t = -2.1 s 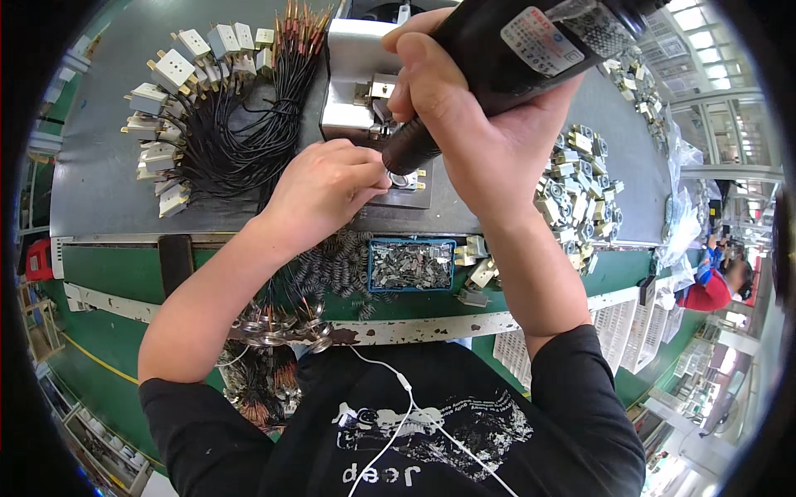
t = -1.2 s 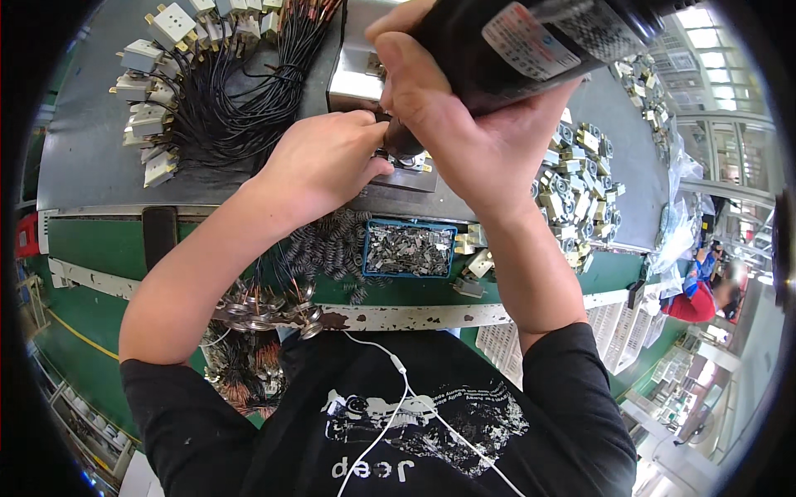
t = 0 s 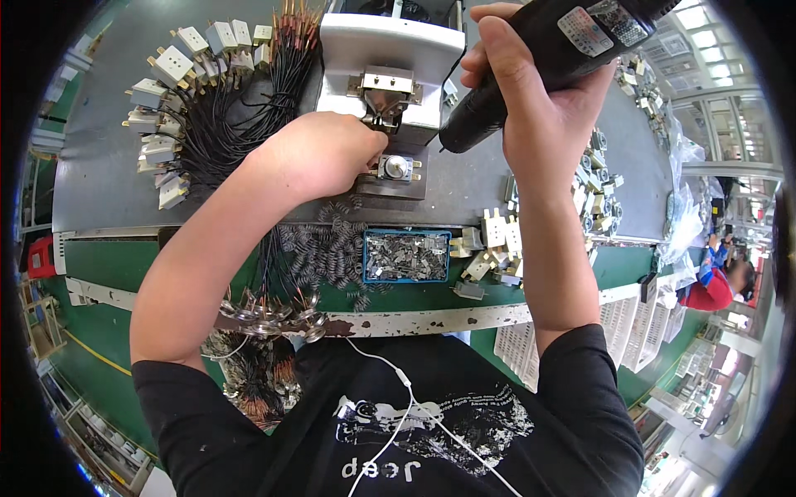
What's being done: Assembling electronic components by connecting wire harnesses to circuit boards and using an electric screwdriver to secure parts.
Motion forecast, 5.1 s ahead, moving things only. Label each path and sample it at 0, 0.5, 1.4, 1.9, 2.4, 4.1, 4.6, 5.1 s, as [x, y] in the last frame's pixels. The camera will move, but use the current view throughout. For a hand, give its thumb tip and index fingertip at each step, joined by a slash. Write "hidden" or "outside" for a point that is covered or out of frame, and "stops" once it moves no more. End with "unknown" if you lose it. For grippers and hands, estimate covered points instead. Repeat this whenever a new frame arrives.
black electric screwdriver: [550, 56] [549, 52] [528, 34] stops
thermostat with metal disc attached: [397, 168] [397, 168] [398, 184] [397, 194] [341, 155] hidden hidden hidden
thermostat body with brass terminals: hidden hidden hidden hidden hidden [506, 143] [385, 170] [391, 167]
left hand: [358, 168]/[356, 162] [356, 171]/[354, 162] [359, 168]/[361, 163] [361, 170]/[355, 162] [330, 182]/[349, 121] [308, 179]/[321, 160] [273, 167]/[279, 150] [234, 234]/[237, 229]
right hand: [521, 78]/[547, 42] [480, 53]/outside [415, 207]/[405, 188] [406, 218]/[398, 196] [366, 176]/[358, 134] [498, 160]/[519, 91] [395, 190]/[398, 171] [405, 185]/[392, 168]

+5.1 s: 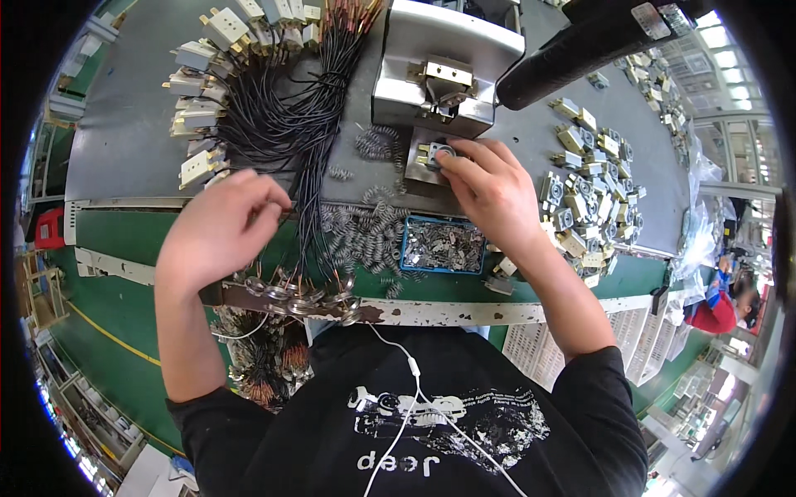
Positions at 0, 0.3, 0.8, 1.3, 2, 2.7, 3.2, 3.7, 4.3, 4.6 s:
bundle of black wires with metal discs: [313, 168] [313, 168] [283, 169] [279, 190] [288, 191] [332, 129] stops
single black wire with metal disc: hidden hidden [290, 196] [354, 180] [375, 193] [412, 208] [402, 219] [417, 214] [425, 184] [430, 184]
left hand: [270, 209]/[274, 205] [323, 225]/[282, 208] [276, 208]/[245, 207] [270, 206]/[249, 205] [272, 217]/[258, 211] [376, 135]/[386, 118] [431, 162]/[432, 151] [402, 225]/[413, 204] [402, 191]/[402, 178] [409, 198]/[413, 182]
right hand: [448, 175]/[439, 158] [372, 236]/[346, 216] [288, 193]/[288, 190] [343, 178]/[346, 182] [376, 201]/[350, 187] [445, 232]/[410, 221] [423, 256]/[403, 240] [444, 249]/[420, 213] [463, 194]/[461, 165] [484, 164]/[469, 143]

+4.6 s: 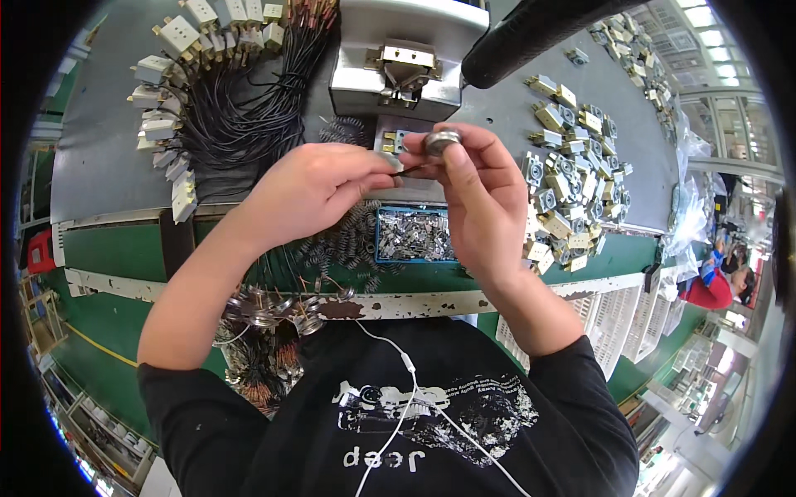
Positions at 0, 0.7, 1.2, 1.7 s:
single black wire with metal disc: [398, 173] [387, 190] [382, 215] [388, 139]
left hand: [377, 189]/[382, 172] [376, 205]/[367, 181] [375, 233]/[405, 203] [390, 154]/[403, 129]
right hand: [453, 149]/[437, 128] [413, 212]/[397, 176] [431, 181]/[435, 120] [645, 22]/[716, 52]

